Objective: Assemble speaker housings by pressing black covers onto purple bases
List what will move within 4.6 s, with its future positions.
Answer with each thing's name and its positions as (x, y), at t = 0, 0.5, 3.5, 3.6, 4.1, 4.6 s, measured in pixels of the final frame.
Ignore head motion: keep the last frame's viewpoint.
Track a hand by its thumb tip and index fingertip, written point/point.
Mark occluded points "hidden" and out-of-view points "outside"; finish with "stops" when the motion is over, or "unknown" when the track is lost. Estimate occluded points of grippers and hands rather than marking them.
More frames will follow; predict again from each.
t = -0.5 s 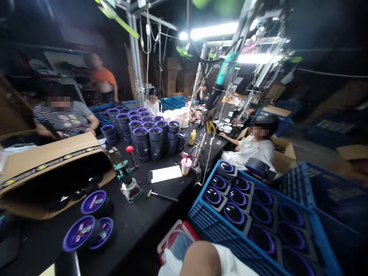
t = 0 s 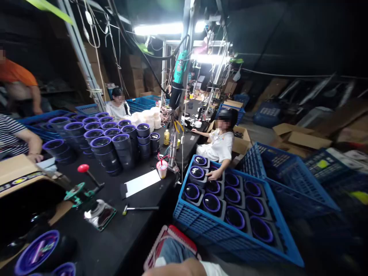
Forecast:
glossy black round cover: hidden hidden hidden (13, 252) outside (111, 234)

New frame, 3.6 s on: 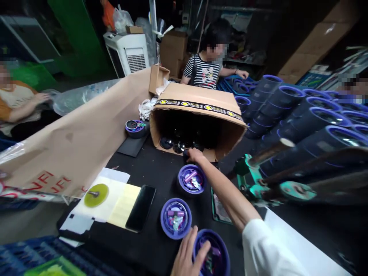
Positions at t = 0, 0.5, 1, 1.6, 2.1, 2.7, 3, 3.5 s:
purple speaker base: (210, 255) (211, 251) (211, 251) outside (235, 252) (236, 256) (239, 225) (236, 205)
glossy black round cover: (187, 155) (225, 271) outside outside (241, 253) (243, 255) (245, 226) hidden
press lever with red knob: (360, 192) (360, 192) (360, 192) (360, 192) (360, 192) (360, 192) (360, 192) (343, 263)
right hand: (186, 155)/(188, 153) (235, 262)/(222, 245) outside outside (239, 271)/(248, 241) outside/(258, 245) (285, 253)/(300, 228) outside

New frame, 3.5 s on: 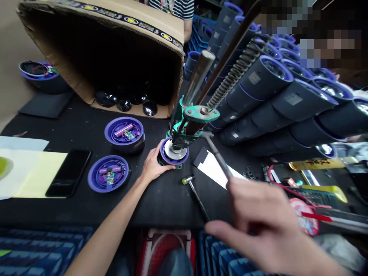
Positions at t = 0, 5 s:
press lever with red knob: (225, 170) (253, 99)
left hand: (175, 166)/(163, 141) (151, 221)/(135, 193)

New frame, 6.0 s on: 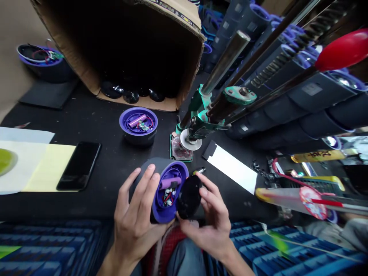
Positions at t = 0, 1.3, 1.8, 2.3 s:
purple speaker base: (166, 191) (172, 174) (189, 150) (192, 142)
glossy black round cover: (189, 197) (171, 172) (188, 150) hidden
press lever with red knob: (296, 81) (296, 81) (296, 81) (237, 160)
left hand: (167, 201)/(158, 175) (168, 184)/(168, 161) (189, 164)/(175, 140) (191, 156)/(179, 132)
right hand: (184, 215)/(200, 193) (173, 189)/(179, 161) (232, 148)/(262, 124) (233, 196)/(254, 211)

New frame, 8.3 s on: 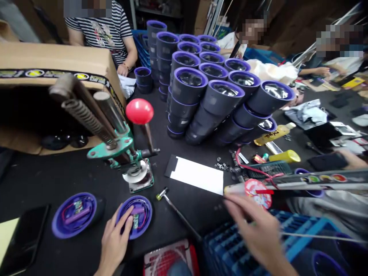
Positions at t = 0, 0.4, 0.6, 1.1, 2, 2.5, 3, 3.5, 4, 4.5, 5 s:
purple speaker base: (135, 216) (138, 215) (136, 217) (137, 216) (137, 218) (134, 216) (135, 216) (146, 213) stops
purple speaker base: (76, 215) (76, 215) (76, 215) (76, 215) (76, 215) (76, 215) (76, 215) (76, 215) (75, 217) (83, 232) (91, 237)
small black foam pad: hidden hidden hidden (140, 204) (137, 216) (137, 211) (138, 211) (147, 210) stops
small black foam pad: hidden hidden hidden hidden hidden hidden hidden hidden hidden (156, 179) (81, 235)
left hand: (130, 219)/(132, 207) (135, 233)/(125, 209) (136, 234)/(125, 209) (135, 238)/(125, 214) (133, 239)/(124, 214) (132, 229)/(126, 212) (136, 220)/(129, 208) (127, 225)/(119, 213) (81, 229)/(47, 223) (85, 247)/(51, 237) (74, 245)/(79, 230)
right hand: (207, 183)/(202, 181) (169, 169)/(171, 168) (168, 172)/(169, 172) (138, 204)/(137, 201) (130, 230)/(136, 223) (138, 216)/(140, 215) (139, 220)/(143, 193) (167, 168)/(168, 168) (162, 179)/(166, 175) (153, 183)/(160, 178) (84, 230)/(81, 235)

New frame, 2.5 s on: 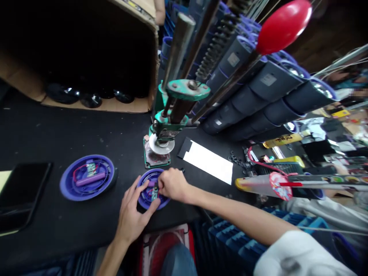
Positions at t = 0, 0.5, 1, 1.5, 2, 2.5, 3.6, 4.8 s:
purple speaker base: (154, 189) (154, 189) (167, 188) stops
purple speaker base: (88, 177) (88, 177) (88, 177) (89, 178) (100, 195) (109, 201) (99, 203) (101, 201)
black smartphone: (24, 196) (24, 196) (24, 196) (24, 196) (24, 196) (24, 196) (24, 196) (36, 190)
small black foam pad: (157, 184) (158, 185) (167, 185) stops
small black foam pad: hidden hidden hidden hidden (184, 155) (101, 197) (106, 196) (102, 195)
left hand: (157, 199)/(149, 182) (161, 192)/(151, 179) (154, 194)/(144, 181) (102, 190)/(62, 175) (106, 211)/(67, 193) (92, 207)/(97, 191) (93, 216)/(93, 192) outside
right hand: (162, 189)/(163, 188) (163, 193)/(166, 167) (188, 148)/(188, 149) (184, 157)/(185, 155) (181, 157)/(185, 155) (105, 192)/(101, 197) (109, 212)/(116, 210) (15, 189)/(22, 185)

